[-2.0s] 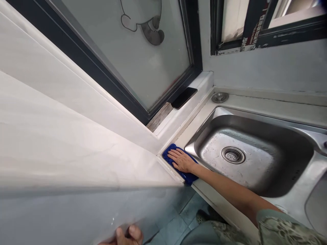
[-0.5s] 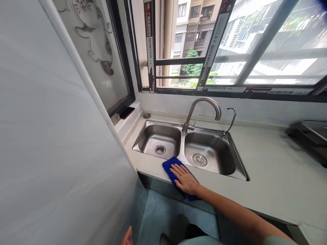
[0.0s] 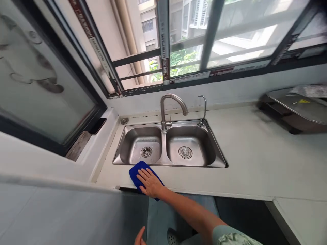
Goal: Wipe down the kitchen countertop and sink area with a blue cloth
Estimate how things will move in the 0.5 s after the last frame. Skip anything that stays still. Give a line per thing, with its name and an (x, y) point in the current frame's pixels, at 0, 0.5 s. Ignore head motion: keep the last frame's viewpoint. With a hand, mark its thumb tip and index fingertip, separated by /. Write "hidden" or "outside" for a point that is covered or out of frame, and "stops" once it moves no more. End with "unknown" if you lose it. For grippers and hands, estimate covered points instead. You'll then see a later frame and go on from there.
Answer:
blue cloth: (147, 180) (203, 178)
right hand: (140, 188)/(137, 175) (197, 183)/(191, 168)

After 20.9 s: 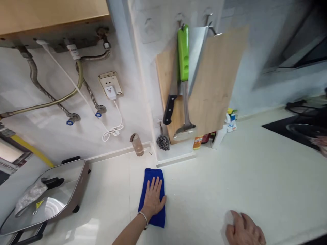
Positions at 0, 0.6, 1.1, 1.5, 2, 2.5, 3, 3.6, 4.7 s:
blue cloth: (153, 197) (187, 220) (187, 221) (195, 224) (195, 223) (197, 221) (199, 220) (196, 207) (248, 193)
left hand: (164, 197)/(162, 180) (196, 242)/(204, 218) (176, 241)/(176, 221) (170, 219)/(174, 211) (173, 221)/(176, 220) (172, 210)/(175, 204) (191, 231)/(192, 211) (163, 199)/(164, 189) (151, 203)/(147, 189)
right hand: (231, 227)/(233, 214) (234, 225)/(229, 209) (194, 201)/(189, 191) (213, 223)/(211, 208) (215, 215)/(212, 213) (223, 214)/(222, 201) (202, 225)/(193, 210) (217, 204)/(219, 203) (236, 187)/(237, 177)

